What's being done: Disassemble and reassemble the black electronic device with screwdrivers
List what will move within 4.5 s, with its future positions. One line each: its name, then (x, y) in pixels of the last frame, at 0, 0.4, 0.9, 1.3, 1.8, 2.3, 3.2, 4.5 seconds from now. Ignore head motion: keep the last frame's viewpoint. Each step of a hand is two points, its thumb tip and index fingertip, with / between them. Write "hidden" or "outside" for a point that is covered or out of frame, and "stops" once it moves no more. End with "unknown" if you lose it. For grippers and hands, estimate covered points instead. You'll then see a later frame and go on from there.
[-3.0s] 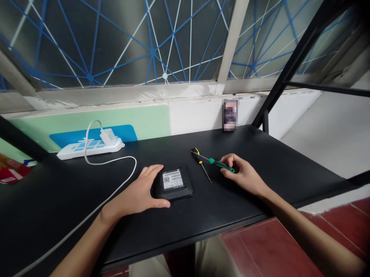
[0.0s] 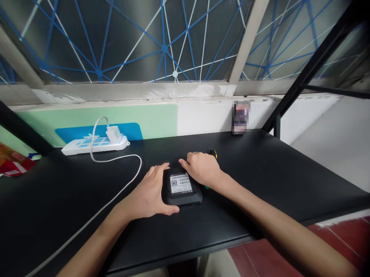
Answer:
right hand: (181, 159)/(190, 165) (183, 157)/(189, 166) (185, 157)/(188, 165) (184, 159)/(188, 167) (184, 155)/(188, 166) (180, 160)/(186, 165) (181, 161)/(186, 168) (195, 210)/(181, 160)

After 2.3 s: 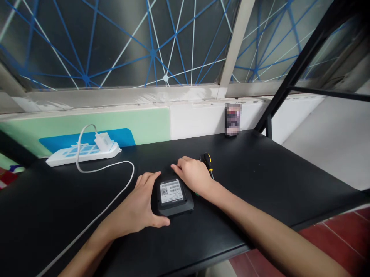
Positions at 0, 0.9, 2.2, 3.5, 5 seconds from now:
black device cover with label and metal plate: (173, 195) (173, 194) (173, 193) (171, 195) (175, 174)
left hand: (165, 219)/(164, 174) (166, 218)/(164, 171) (168, 220)/(166, 172) (164, 225)/(165, 177) (120, 230)/(126, 175)
right hand: (174, 165)/(180, 170) (173, 167)/(180, 173) (189, 219)/(173, 166) (185, 218)/(171, 165) (185, 193)/(181, 149)

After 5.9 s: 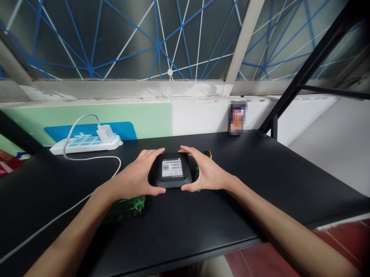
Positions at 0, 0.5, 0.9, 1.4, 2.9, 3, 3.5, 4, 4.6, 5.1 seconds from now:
black device cover with label and metal plate: (172, 170) (169, 169) (172, 172) (178, 167) (171, 159) (171, 159) (168, 164) (168, 168) (170, 165) (170, 164)
left hand: (164, 188)/(165, 150) (161, 187)/(160, 147) (165, 193)/(168, 149) (181, 187)/(185, 142) (174, 179)/(168, 137) (173, 178)/(167, 137) (164, 179)/(163, 144) (160, 184)/(161, 153) (161, 178)/(160, 150) (161, 176)/(162, 153)
right hand: (183, 191)/(180, 146) (183, 195)/(179, 145) (182, 194)/(180, 144) (182, 192)/(185, 138) (174, 193)/(177, 138) (174, 192)/(178, 138) (176, 191)/(177, 141) (178, 191)/(179, 143) (176, 184)/(181, 141) (175, 182)/(184, 142)

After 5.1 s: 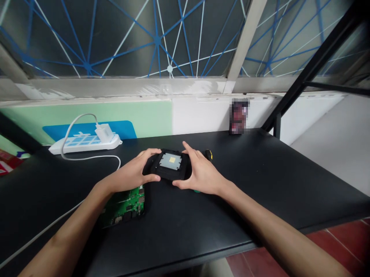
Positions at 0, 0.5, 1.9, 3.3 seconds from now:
yellow and black screwdriver: (209, 155) (209, 155) (209, 155) (210, 164)
black device cover with label and metal plate: (170, 165) (172, 162) (172, 174) (180, 207)
left hand: (161, 177)/(162, 153) (161, 174)/(157, 168) (165, 197)/(167, 154) (176, 245)/(177, 184)
right hand: (175, 184)/(184, 142) (176, 181)/(185, 142) (185, 196)/(179, 148) (201, 144)/(200, 142)

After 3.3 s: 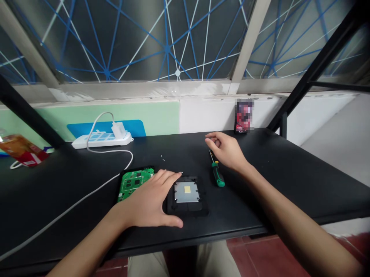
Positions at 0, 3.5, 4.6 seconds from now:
yellow and black screwdriver: (215, 158) (201, 154) (198, 156)
right hand: (207, 140)/(206, 139) (200, 149)/(205, 131) (194, 154)/(196, 140)

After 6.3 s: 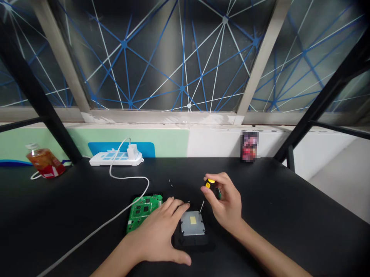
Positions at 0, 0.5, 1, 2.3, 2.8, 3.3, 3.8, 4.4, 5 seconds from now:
right hand: (204, 187)/(206, 178) (204, 191)/(206, 182) (206, 187)/(205, 175) (204, 192)/(208, 181) (213, 189)/(208, 174) (201, 202)/(205, 184) (212, 193)/(210, 179) (203, 192)/(206, 181) (203, 193)/(208, 182)

